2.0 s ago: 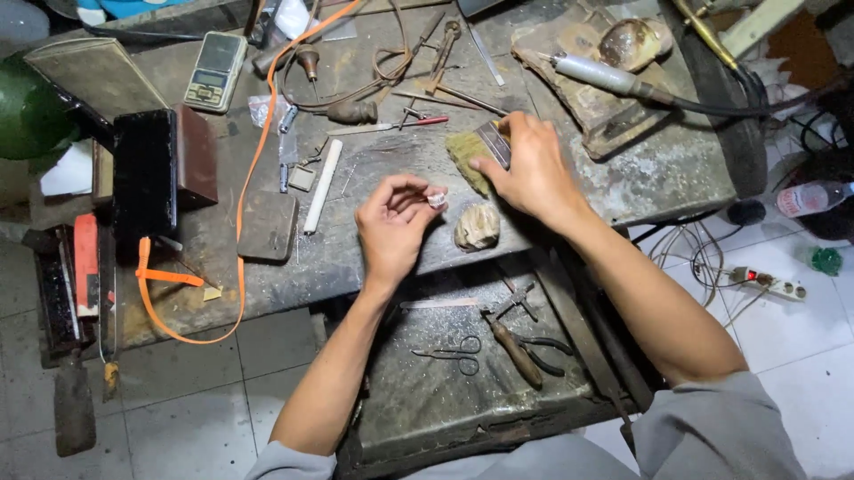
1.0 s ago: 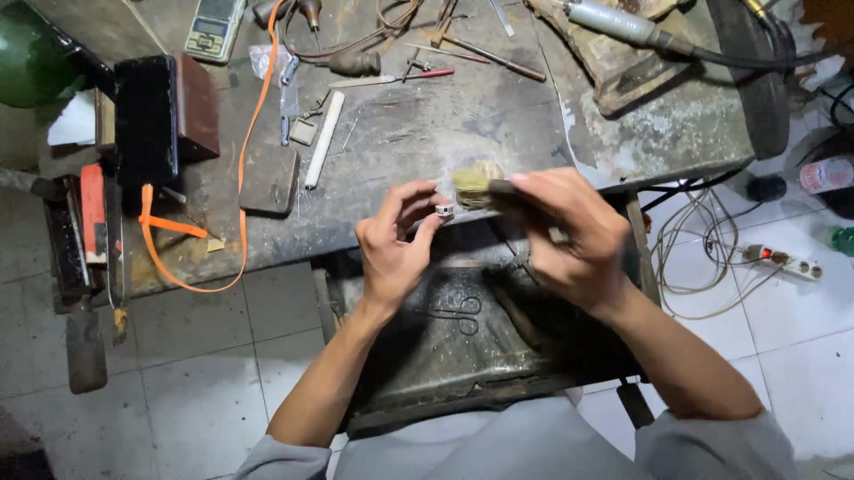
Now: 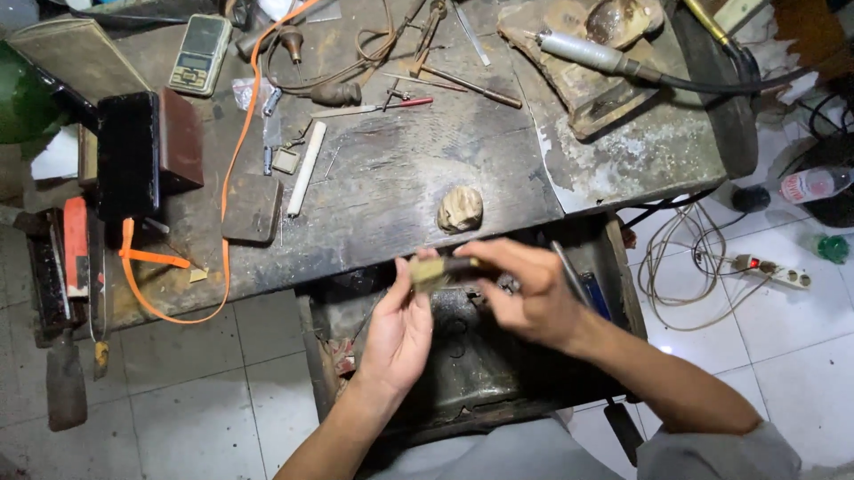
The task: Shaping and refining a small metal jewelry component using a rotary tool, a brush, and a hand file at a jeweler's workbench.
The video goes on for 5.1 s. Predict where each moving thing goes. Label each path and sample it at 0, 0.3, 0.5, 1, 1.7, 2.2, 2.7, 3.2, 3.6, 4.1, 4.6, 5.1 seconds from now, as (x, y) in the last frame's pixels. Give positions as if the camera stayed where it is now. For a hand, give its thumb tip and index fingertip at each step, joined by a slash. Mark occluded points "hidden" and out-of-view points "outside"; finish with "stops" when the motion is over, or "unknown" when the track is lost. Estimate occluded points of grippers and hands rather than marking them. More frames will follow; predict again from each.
small silver ring: (428, 277) (428, 287) (426, 285) (437, 290) (426, 282) (423, 283) (413, 275) (407, 273) (399, 269) (392, 274) (383, 272) (375, 268)
yellow-handled paintbrush: (448, 268) (482, 167) (487, 212) (452, 166) (505, 227) (499, 165) (515, 208) (497, 140) (532, 168) (475, 169) (426, 169) (384, 170)
left hand: (403, 263)/(417, 247) (445, 296)/(423, 283) (429, 286)/(432, 272) (442, 294)/(446, 283) (432, 288)/(432, 271) (427, 289)/(427, 269) (417, 286)/(406, 264) (411, 282)/(405, 265) (399, 277)/(398, 261) (405, 281)/(394, 258) (386, 274)/(381, 253) (378, 271)/(376, 253)
right hand: (475, 279)/(459, 254) (491, 176)/(466, 167) (532, 209)/(490, 214) (501, 166)/(463, 174) (549, 254)/(501, 244) (525, 182)/(495, 170) (558, 216)/(513, 211) (527, 152)/(505, 135) (539, 169)/(537, 114) (419, 205)/(407, 189) (431, 219)/(384, 184) (404, 187)/(405, 196)

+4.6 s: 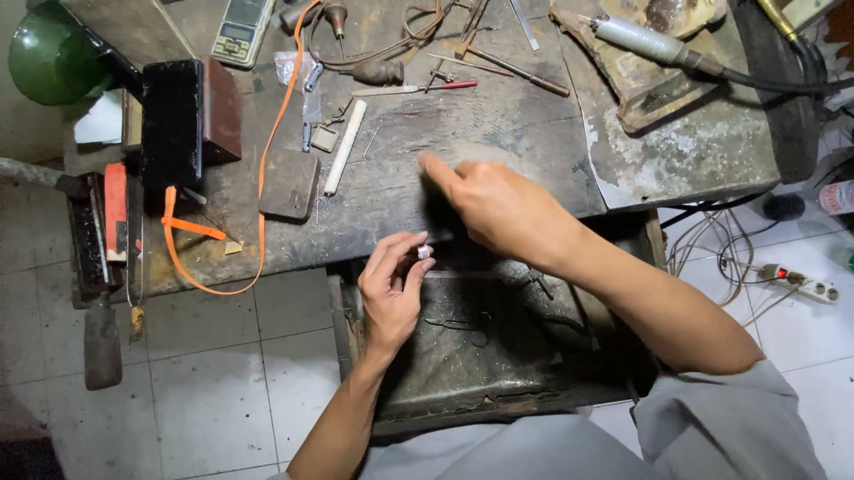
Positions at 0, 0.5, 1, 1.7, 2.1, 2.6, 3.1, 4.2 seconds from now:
small silver ring: (424, 252) (416, 248) (412, 245) (453, 222) (474, 183) (477, 154) (468, 167) (458, 173)
yellow-handled paintbrush: (478, 150) (432, 148) (438, 242) (505, 210) (534, 159) (541, 127) (519, 134) (549, 132)
left hand: (427, 255)/(423, 232) (420, 251)/(418, 233) (417, 251)/(405, 235) (450, 227)/(450, 210) (471, 193)/(469, 171) (483, 169)/(470, 142) (467, 176)/(463, 160) (466, 183)/(450, 181)
right hand: (478, 201)/(433, 163) (448, 167)/(447, 176) (479, 232)/(473, 251) (575, 238)/(525, 201) (608, 214)/(562, 151) (592, 160)/(570, 123) (558, 158)/(549, 113) (455, 108)/(453, 91)

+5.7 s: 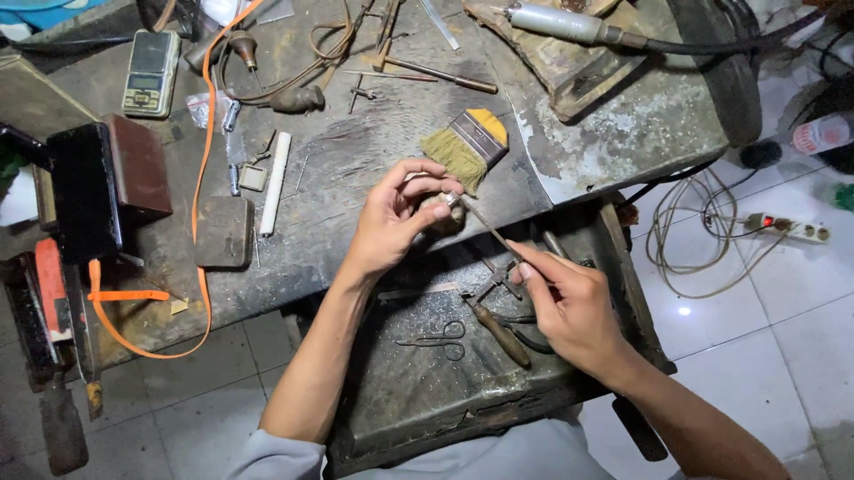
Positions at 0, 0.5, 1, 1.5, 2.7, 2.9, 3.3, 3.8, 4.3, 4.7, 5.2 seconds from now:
red-handled hand file: (502, 241) (499, 238) (469, 214) (467, 215) (466, 211) (476, 225) (468, 210) (491, 231) (495, 236) (497, 234) (496, 230)
left hand: (452, 210)/(443, 170) (451, 204)/(441, 160) (451, 202)/(424, 172) (454, 205)/(423, 178) (453, 206)/(420, 176) (453, 204)/(421, 176) (447, 201)/(415, 181) stops
right hand: (526, 271)/(506, 251) (527, 265)/(506, 253) (492, 241)/(475, 224) (489, 241)/(474, 225) (492, 240)/(478, 224) (498, 255)/(482, 236) (493, 235)/(480, 210) (510, 254)/(504, 230) (518, 261)/(511, 240) (520, 256)/(514, 237) (514, 248)/(509, 230)

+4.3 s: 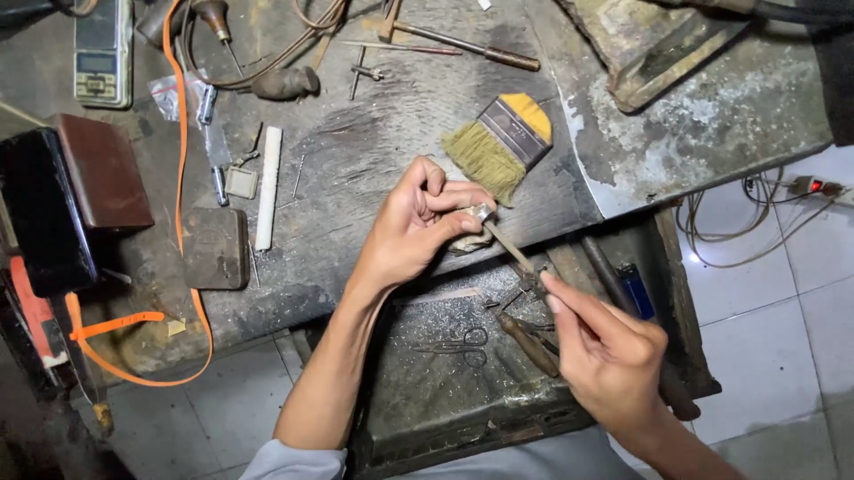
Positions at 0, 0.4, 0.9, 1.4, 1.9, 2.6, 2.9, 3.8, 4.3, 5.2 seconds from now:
red-handled hand file: (528, 267) (532, 264) (530, 260) (534, 265) (530, 268) (489, 218) (506, 236) (542, 256) (534, 272) (499, 244)
left hand: (474, 218)/(433, 199) (471, 217)/(437, 198) (476, 216)/(435, 201) (478, 222)/(484, 201) (483, 226)/(465, 167) (479, 225)/(453, 186) (479, 220)/(451, 192) (472, 208)/(450, 189) (475, 216)/(485, 199) (470, 219)/(435, 192)
right hand: (557, 302)/(550, 278) (560, 297)/(553, 275) (553, 286)/(548, 268) (564, 291)/(550, 271) (558, 297)/(547, 276) (519, 250)/(504, 237) (530, 259)/(524, 242) (567, 278)/(559, 258) (558, 301)/(549, 277) (530, 280)/(516, 253)

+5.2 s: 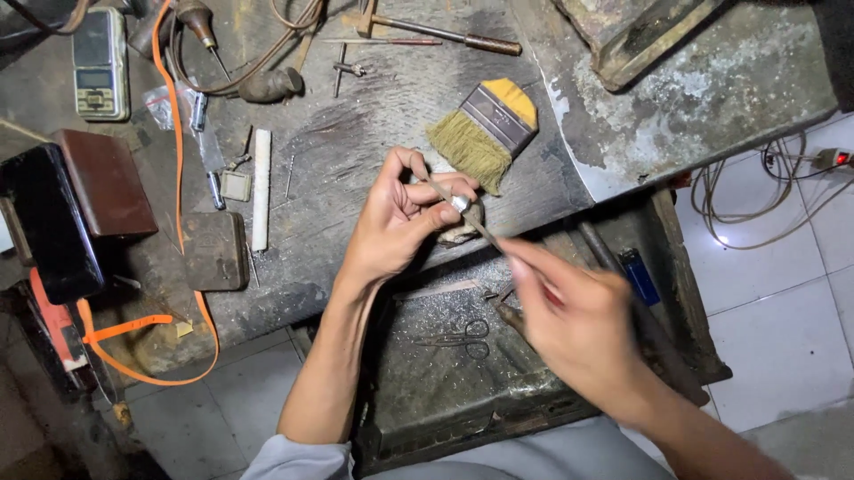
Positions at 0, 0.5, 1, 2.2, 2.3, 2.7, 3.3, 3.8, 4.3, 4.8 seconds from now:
red-handled hand file: (484, 233) (517, 263) (524, 272) (477, 218) (524, 257) (557, 271) (543, 265) stops
left hand: (456, 209)/(420, 184) (455, 208)/(421, 181) (459, 213)/(422, 172) (452, 210)/(421, 178) (455, 210)/(427, 164) (457, 208)/(457, 187) (433, 185)/(450, 184) (442, 199)/(452, 179) (458, 211)/(430, 208) (462, 213)/(442, 176)
right hand: (516, 268)/(502, 241) (537, 292)/(524, 266) (552, 302)/(534, 287) (504, 251)/(489, 222) (545, 280)/(532, 255) (592, 303)/(577, 278) (576, 296)/(563, 271) (569, 295)/(556, 265) (566, 291)/(553, 264) (573, 293)/(560, 270)

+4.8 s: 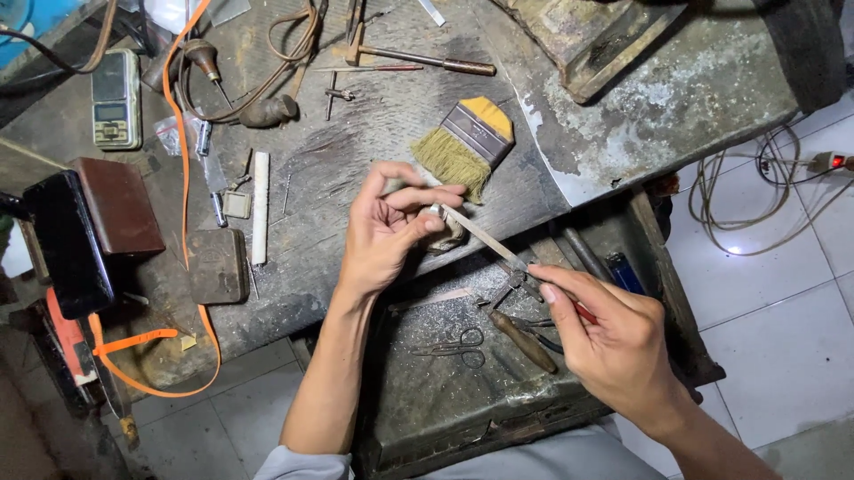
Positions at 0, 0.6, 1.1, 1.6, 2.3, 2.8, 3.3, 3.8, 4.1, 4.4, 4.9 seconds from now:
red-handled hand file: (516, 263) (513, 264) (504, 257) (468, 234) (489, 258) (503, 271) (505, 276) (503, 266) (486, 257) (455, 221) (458, 225)
left hand: (443, 218)/(423, 185) (447, 222)/(438, 169) (447, 221)/(442, 174) (451, 224)/(434, 184) (447, 223)/(432, 194) (443, 219)/(428, 197) (443, 220)/(429, 195) stops
right hand: (549, 290)/(536, 269) (543, 286)/(531, 265) (535, 285)/(521, 264) (498, 264)/(478, 248) (518, 294)/(499, 277) (525, 300)/(513, 276) (524, 308)/(512, 289) (525, 292)/(506, 281) (517, 287)/(494, 274) (483, 244)/(457, 230) (483, 246)/(461, 237)

